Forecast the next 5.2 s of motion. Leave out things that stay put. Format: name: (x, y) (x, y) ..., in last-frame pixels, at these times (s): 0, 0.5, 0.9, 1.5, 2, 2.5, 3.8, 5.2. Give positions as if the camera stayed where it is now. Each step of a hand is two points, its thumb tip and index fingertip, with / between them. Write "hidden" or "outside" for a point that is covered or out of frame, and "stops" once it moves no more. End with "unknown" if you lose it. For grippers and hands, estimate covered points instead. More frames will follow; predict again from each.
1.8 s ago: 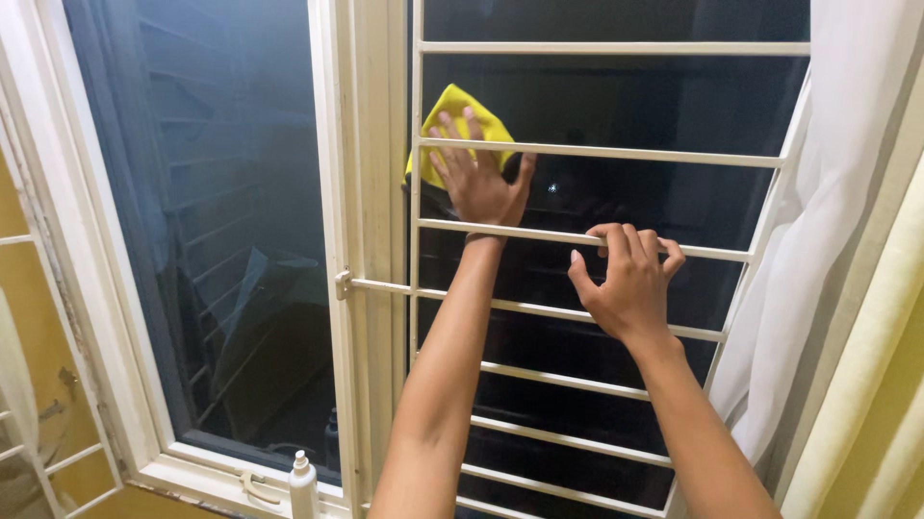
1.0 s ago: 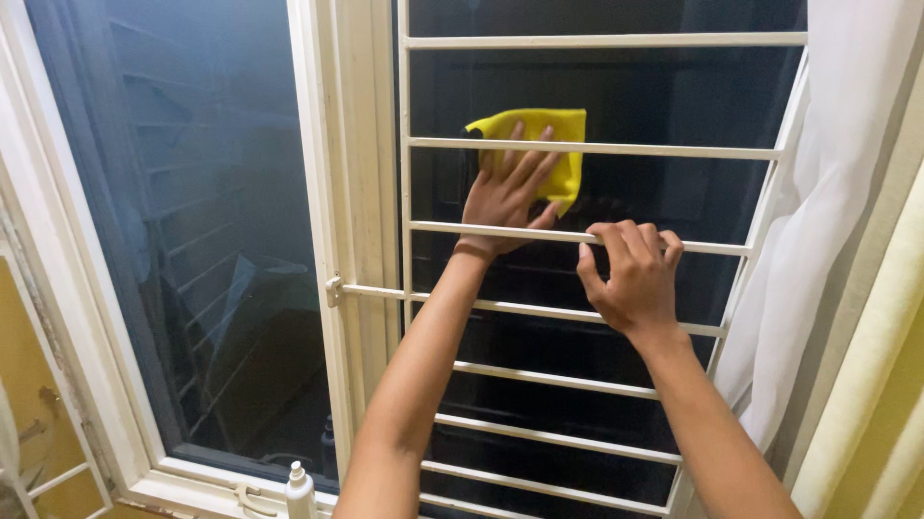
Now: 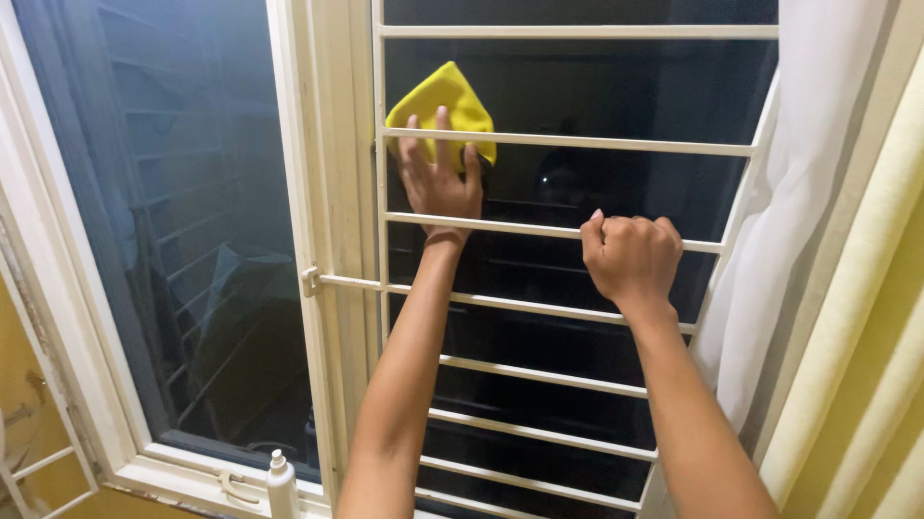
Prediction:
yellow cleaning cloth: (440, 121) (521, 155) (509, 171) (448, 118) (469, 111) (453, 116) (483, 162) (445, 130)
left hand: (474, 148)/(443, 113) (525, 201)/(528, 156) (498, 260)/(504, 230) (503, 138)/(438, 93) (507, 140)/(490, 83) (489, 149)/(448, 95) (502, 168)/(472, 143) (486, 134)/(446, 106)
right hand: (597, 214)/(608, 255) (594, 220)/(589, 178) (568, 217)/(554, 170) (571, 231)/(574, 184) (589, 234)/(579, 239) (605, 205)/(617, 155) (602, 200)/(614, 168) (607, 200)/(612, 170)

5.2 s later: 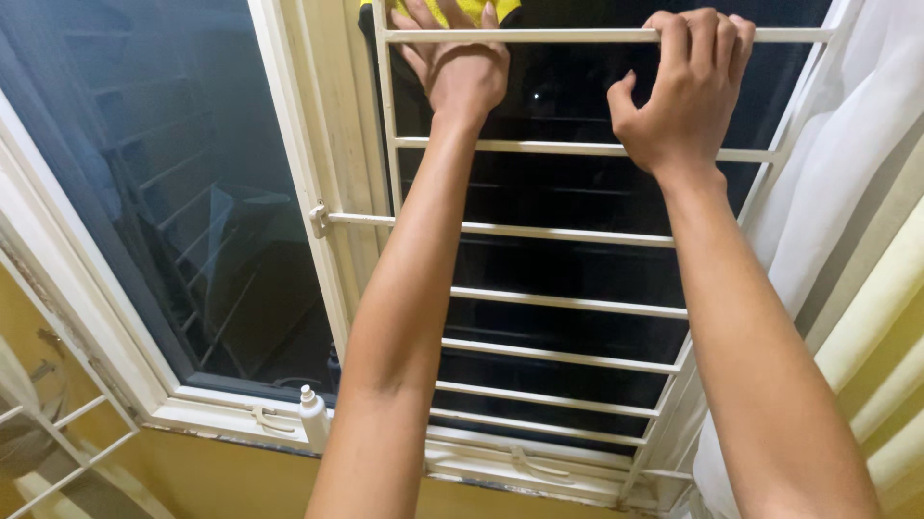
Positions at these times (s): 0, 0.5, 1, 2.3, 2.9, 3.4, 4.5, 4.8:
yellow cleaning cloth: (440, 10) outside outside outside (462, 21) outside outside outside
left hand: (492, 13)/outside (501, 34)/outside (526, 45)/outside (554, 74)/outside (509, 84)/outside (571, 46)/outside (523, 23)/outside outside
right hand: (646, 89)/(655, 47) (651, 80)/(662, 33) (642, 71)/(661, 32) (644, 72)/(662, 30) (656, 73)/(662, 31) (653, 76)/(664, 41) (650, 82)/(673, 27) (650, 91)/(668, 15)

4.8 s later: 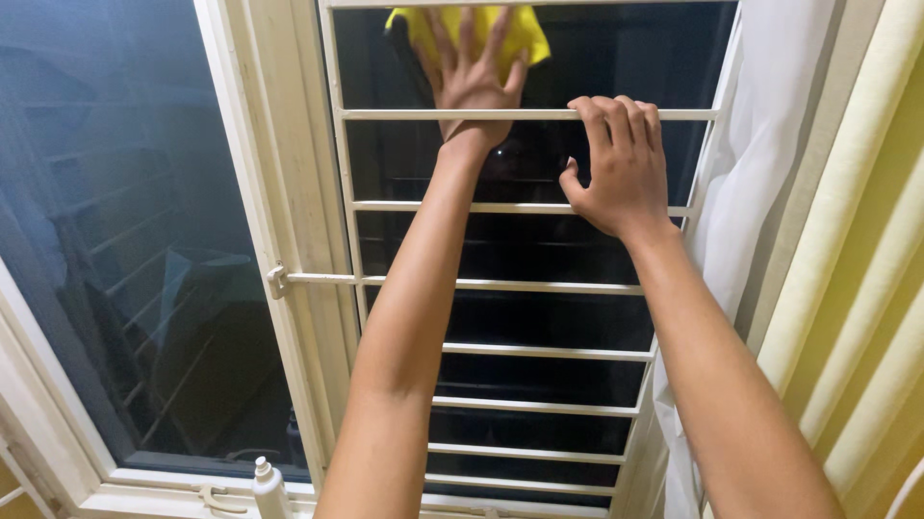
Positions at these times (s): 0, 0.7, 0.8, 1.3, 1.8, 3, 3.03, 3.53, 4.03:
yellow cleaning cloth: (468, 32) (396, 44) (418, 48) (437, 29) (438, 86) (399, 68) (399, 66) (534, 109) (565, 96)
left hand: (523, 61)/(514, 2) (445, 48)/(381, 10) (468, 72)/(425, 16) (474, 41)/outside (483, 139)/(461, 67) (445, 68)/(387, 29) (444, 57)/(388, 21) (512, 134)/(541, 80) (509, 145)/(515, 76)
right hand: (572, 164)/(577, 106) (579, 158)/(575, 101) (579, 155)/(577, 101) (577, 157)/(576, 105) (577, 155)/(578, 104) (577, 164)/(579, 119) (578, 164)/(579, 119) (558, 188)/(555, 136) (551, 133)/(560, 71)

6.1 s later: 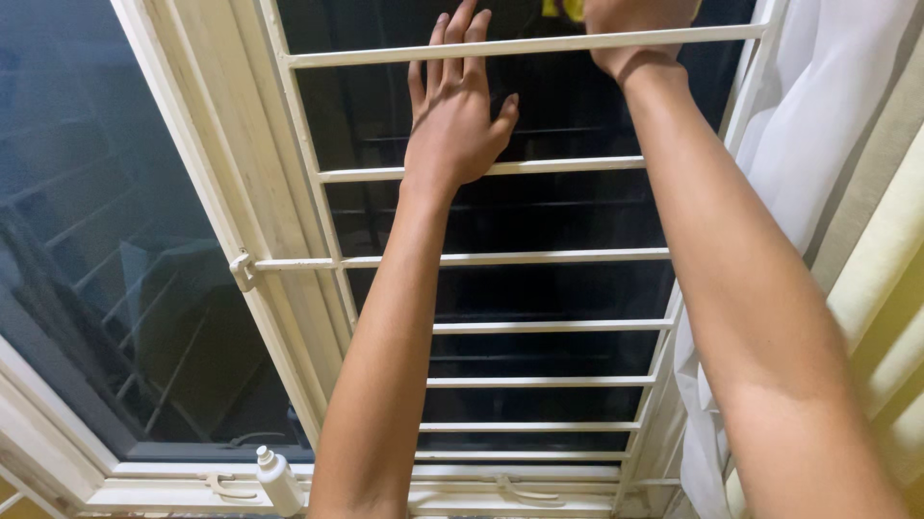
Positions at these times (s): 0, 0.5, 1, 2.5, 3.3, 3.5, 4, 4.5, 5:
yellow cleaning cloth: (585, 7) outside outside outside outside outside outside (577, 4) outside
left hand: (510, 104)/(481, 13) (502, 101)/(475, 3) (494, 94)/outside (494, 98)/outside (483, 99)/(444, 5) (481, 100)/(445, 7) (469, 99)/(435, 6) (474, 101)/(437, 4) (475, 104)/(441, 3)

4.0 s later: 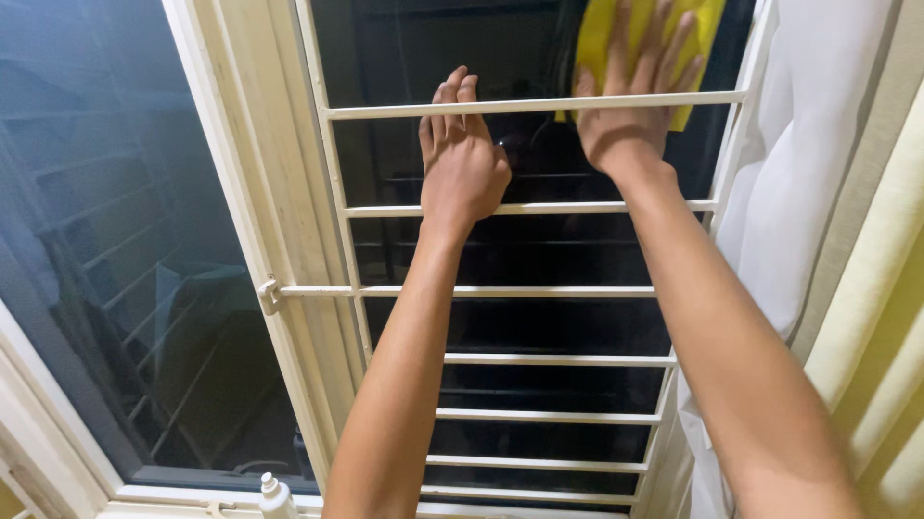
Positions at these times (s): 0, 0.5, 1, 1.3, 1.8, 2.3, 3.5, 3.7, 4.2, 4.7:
yellow cleaning cloth: (645, 52) (586, 76) (680, 38) (669, 45) (623, 48) (585, 73) (500, 56) (424, 40) (396, 23) outside
left hand: (491, 152)/(465, 77) (495, 154)/(466, 75) (496, 156)/(469, 75) (494, 159)/(473, 75) (496, 156)/(483, 72) (530, 159)/(534, 92) (503, 77)/(459, 2) (469, 63)/outside (448, 49)/outside (429, 17)/outside
right hand: (571, 83)/(601, 11) (556, 107)/(579, 32) (618, 65)/outside (589, 71)/outside (570, 82)/(603, 4) (574, 101)/(579, 28) (558, 148)/(576, 149) (545, 145)/(563, 151) (533, 169)/(550, 176) (534, 164)/(546, 161)

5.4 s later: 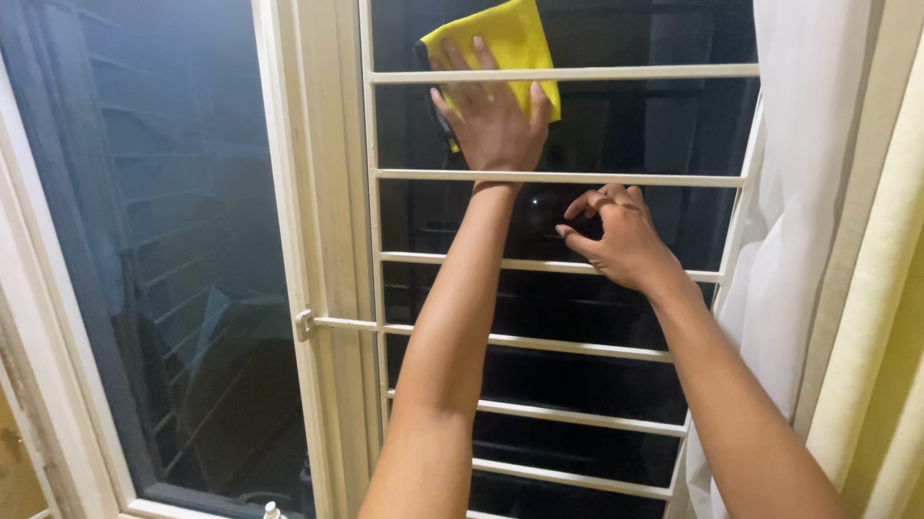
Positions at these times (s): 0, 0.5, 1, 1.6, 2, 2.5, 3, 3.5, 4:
yellow cleaning cloth: (492, 72) (429, 112) (429, 160) (430, 179) (472, 203) (523, 199) (516, 167) (454, 178) (524, 203)
left hand: (559, 97)/(524, 34) (480, 130)/(422, 87) (487, 187)/(421, 148) (483, 201)/(414, 164) (496, 220)/(449, 169) (540, 231)/(542, 173) (550, 207)/(543, 146) (489, 199)/(443, 160) (535, 225)/(522, 168)
right hand: (561, 233)/(573, 218) (559, 238)/(570, 228) (560, 233)/(571, 236) (559, 232)/(575, 238) (569, 229)/(580, 235) (595, 224)/(603, 232) (641, 225)/(642, 222) (660, 223)/(671, 215) (638, 235)/(650, 219)

